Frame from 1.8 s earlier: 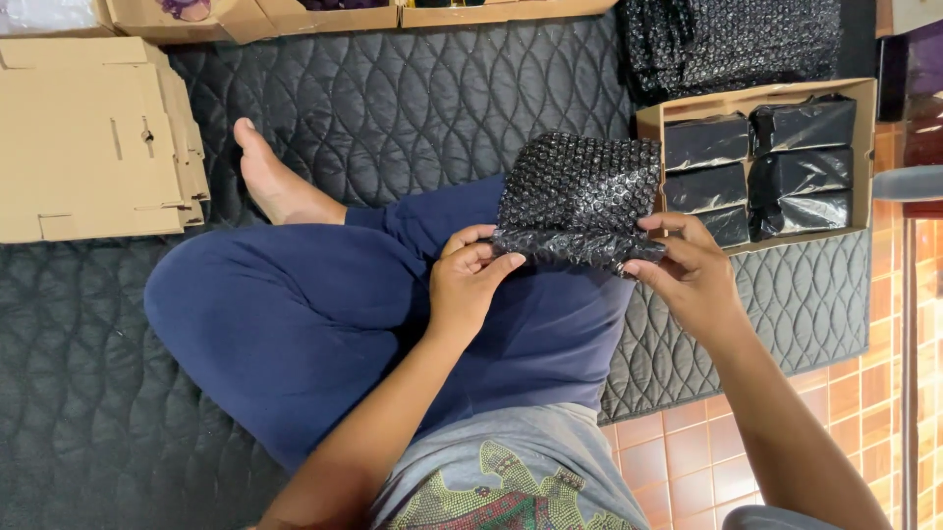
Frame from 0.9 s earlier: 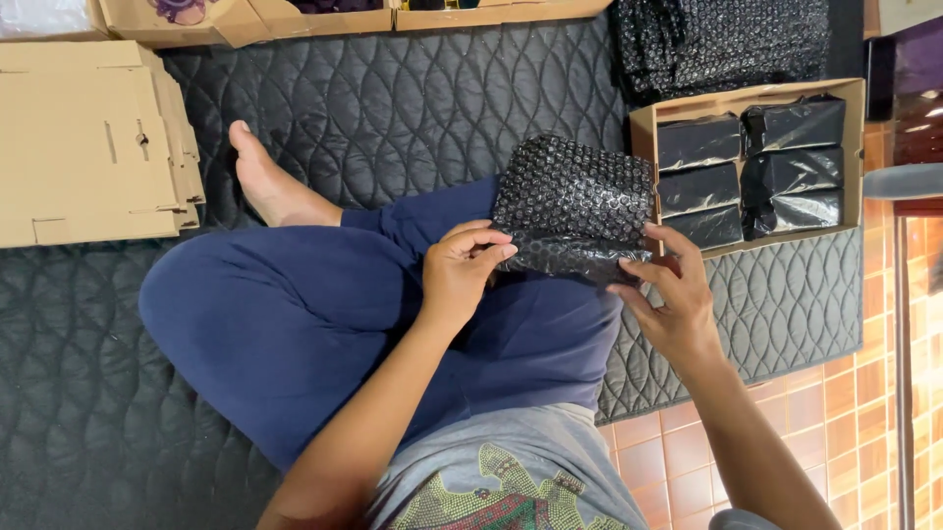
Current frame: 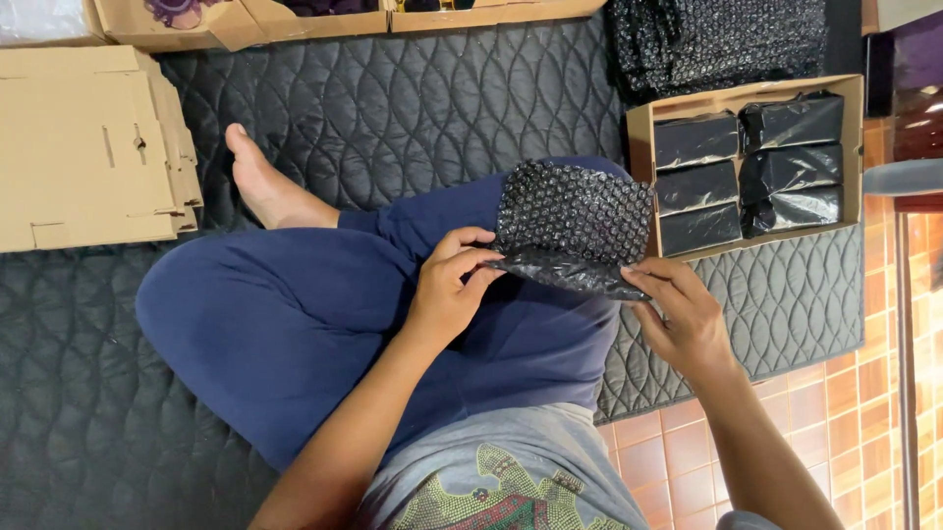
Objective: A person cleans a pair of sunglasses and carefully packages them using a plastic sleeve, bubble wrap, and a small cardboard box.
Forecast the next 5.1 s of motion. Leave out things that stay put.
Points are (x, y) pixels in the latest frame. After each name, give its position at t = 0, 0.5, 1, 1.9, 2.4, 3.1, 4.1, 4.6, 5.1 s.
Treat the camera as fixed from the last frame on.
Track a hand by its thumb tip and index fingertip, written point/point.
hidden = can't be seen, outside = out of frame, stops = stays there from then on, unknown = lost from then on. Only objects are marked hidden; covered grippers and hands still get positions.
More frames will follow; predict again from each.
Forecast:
black bubble-wrapped sunglasses bundle: (570, 250) (568, 241) (569, 241) (578, 229) (533, 175) (364, 51) (359, 45) (356, 43) (361, 58)
small brown cardboard box: (77, 147) (77, 147) (77, 147) (77, 147) (77, 147) (77, 147) (65, 143) (59, 154) (75, 55)
left hand: (499, 265)/(501, 257) (504, 238)/(495, 239) (503, 241)/(510, 229) (521, 229)/(511, 204) (473, 165)/(459, 150) (320, 69)/(312, 45) (194, 153)/(90, 100) (98, 172)/(94, 165) outside
right hand: (628, 295)/(623, 272) (635, 261)/(634, 258) (622, 269)/(627, 244) (637, 236)/(661, 205) (590, 174)/(604, 161) (418, 59)/(423, 37) (413, 50)/(424, 27) (425, 45)/(431, 32) (289, 241)/(278, 75)

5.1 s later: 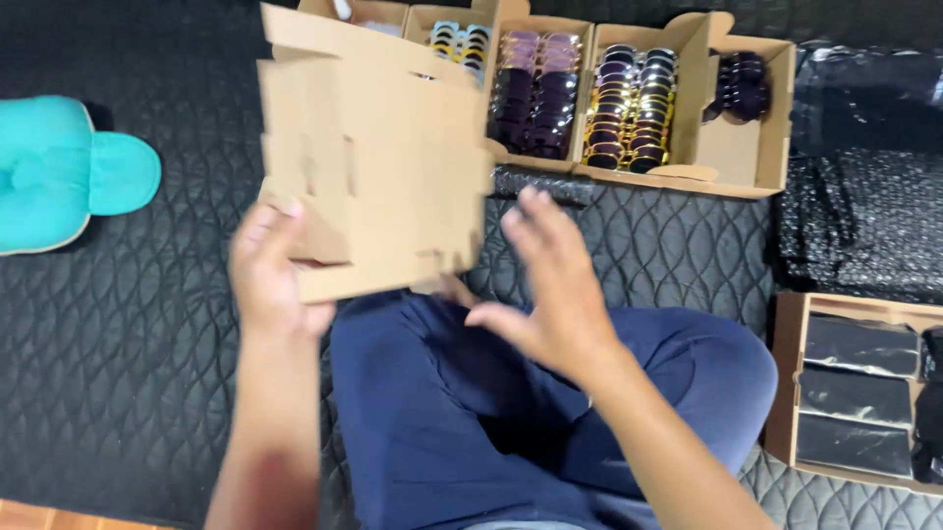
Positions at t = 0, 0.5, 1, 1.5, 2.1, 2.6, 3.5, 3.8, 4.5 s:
small brown cardboard box: (374, 159) (554, 302) (618, 356) (638, 377) (637, 387) (632, 393) (609, 402) stops
left hand: (296, 210)/(297, 211) (448, 294)/(422, 262) (556, 347)/(554, 323) (586, 367)/(576, 313) (578, 368)/(562, 305) (571, 374)/(556, 311) (527, 350)/(542, 322) (526, 350)/(540, 328) (533, 358)/(559, 344)
right hand: (462, 319)/(506, 214) (640, 345)/(641, 321) (777, 415)/(806, 386) (616, 414)/(649, 346) (759, 409)/(767, 366) (748, 419)/(757, 387) (712, 399)/(704, 382) (710, 394)/(697, 374) (698, 377)/(683, 355)

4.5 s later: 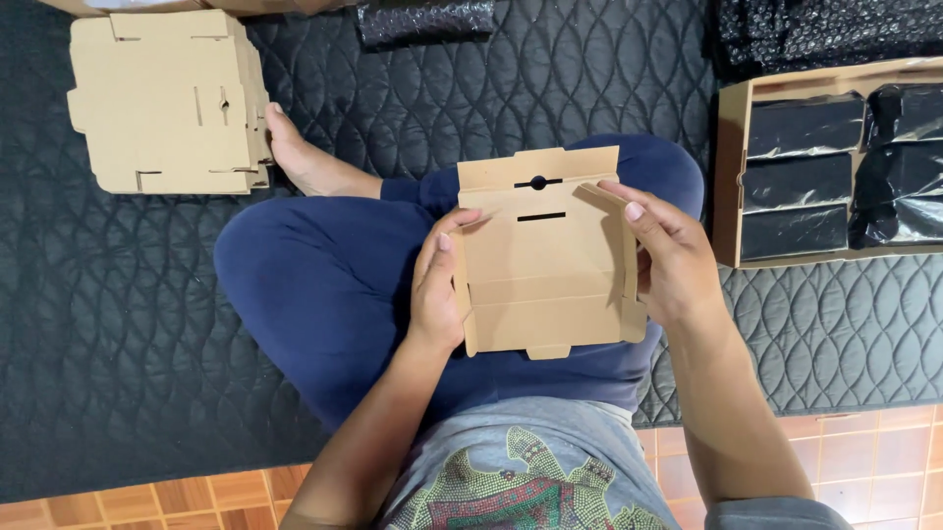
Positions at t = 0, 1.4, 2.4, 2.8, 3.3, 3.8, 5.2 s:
black bubble-wrapped sunglasses bundle: (426, 21) (426, 21) (411, 15) (420, 40) (419, 69) (425, 42) (312, 156)
small brown cardboard box: (545, 253) (513, 296) (308, 199) (258, 174) (242, 162) (251, 117) (319, 108)
left hand: (446, 235)/(474, 211) (470, 238)/(478, 224) (223, 228)/(232, 194) (152, 224)/(165, 199) (144, 217)/(152, 192) (240, 197)/(183, 169) (342, 153)/(314, 142)
right hand: (629, 208)/(613, 188) (535, 234)/(533, 221) (441, 28)/outside (440, 54)/(445, 35) (442, 91)/(452, 79) (431, 58)/(448, 54) (391, 179)/(392, 152)

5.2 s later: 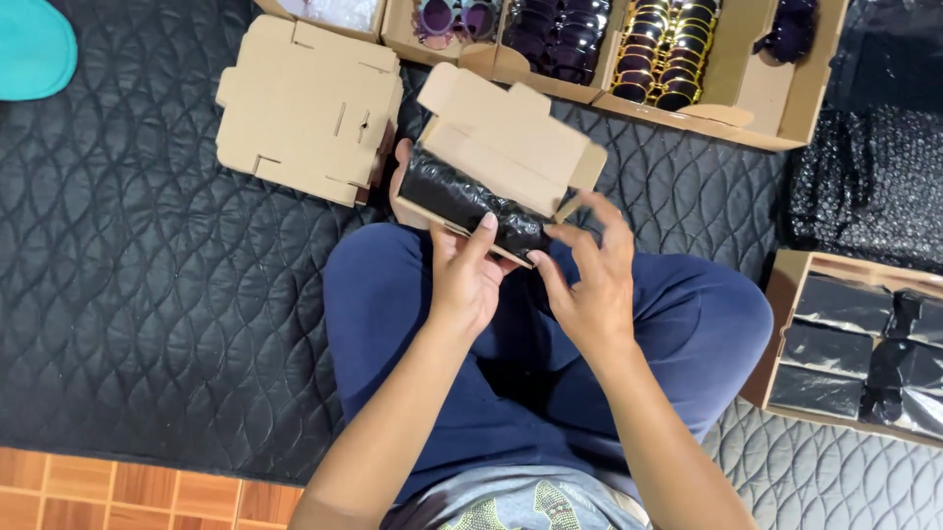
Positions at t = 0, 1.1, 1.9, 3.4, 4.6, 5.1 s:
black bubble-wrapped sunglasses bundle: (471, 206) (640, 337) (645, 349) (624, 342) (625, 336) (626, 334)
small brown cardboard box: (494, 169) (632, 296) (635, 318) (620, 321) stops
left hand: (493, 210)/(463, 190) (556, 303)/(539, 270) (563, 294)/(572, 283) (546, 288)/(553, 261) (550, 288)/(561, 256) (552, 288)/(563, 257)
right hand: (537, 249)/(552, 228) (692, 352)/(722, 326) (707, 346)/(728, 320) (692, 347)/(707, 312) (709, 343)/(702, 322) (728, 339)/(708, 323)

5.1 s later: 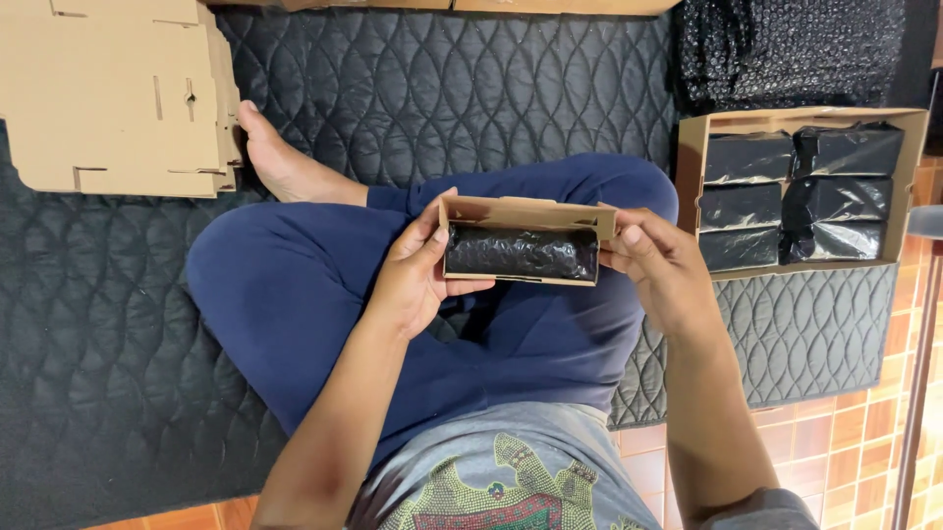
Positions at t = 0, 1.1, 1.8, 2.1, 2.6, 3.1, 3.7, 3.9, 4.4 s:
small brown cardboard box: (523, 240) (524, 237) (523, 240) (523, 238) (523, 241) (520, 247) (502, 235) (457, 229) (429, 237)
left hand: (445, 226)/(451, 189) (442, 223)/(451, 185) (435, 217)/(447, 204) (429, 221)/(446, 206) (441, 222)/(451, 199) (435, 217)/(453, 218) (417, 211)/(425, 183) (411, 234)/(382, 162) (418, 213)/(382, 169)
right hand: (628, 228)/(609, 217) (623, 227)/(602, 203) (631, 225)/(606, 207) (632, 225)/(605, 207) (619, 226)/(598, 204) (605, 258)/(595, 224) (570, 267)/(578, 230) (530, 269)/(530, 235) (451, 261)/(454, 235)

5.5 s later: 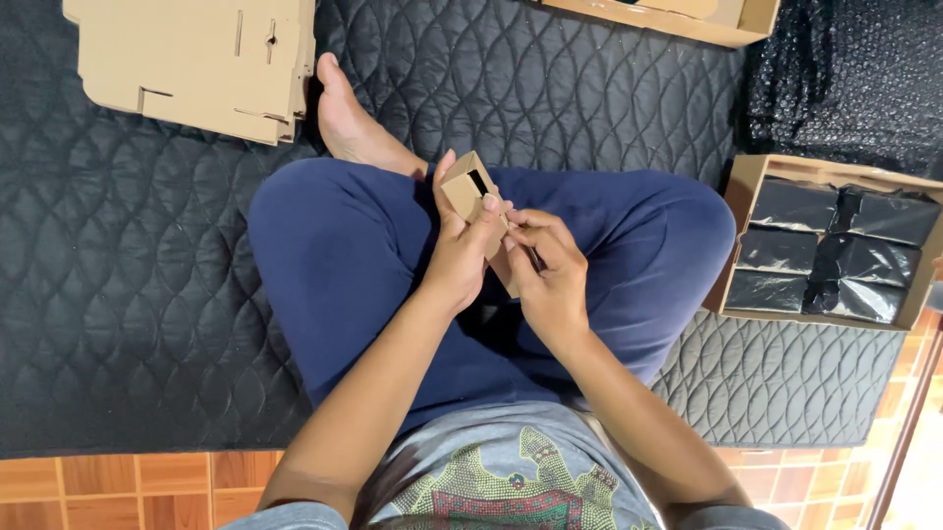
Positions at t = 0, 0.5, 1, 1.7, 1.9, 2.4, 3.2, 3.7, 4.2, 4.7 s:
small brown cardboard box: (485, 221) (484, 207) (497, 211) (517, 238) (540, 280) (550, 235) (556, 186) (567, 182) (578, 178) (539, 195)
left hand: (493, 196)/(446, 158) (498, 200)/(453, 162) (481, 189)/(471, 158) (464, 185)/(488, 151) (525, 185)/(539, 146) (530, 179)/(503, 103) (550, 177)/(527, 127) unknown
right hand: (510, 240)/(507, 231) (499, 259)/(499, 230) (518, 270)/(532, 234) (500, 339)/(519, 244) (502, 308)/(517, 211) (563, 284)/(565, 231) (798, 55)/(788, 48) outside outside outside

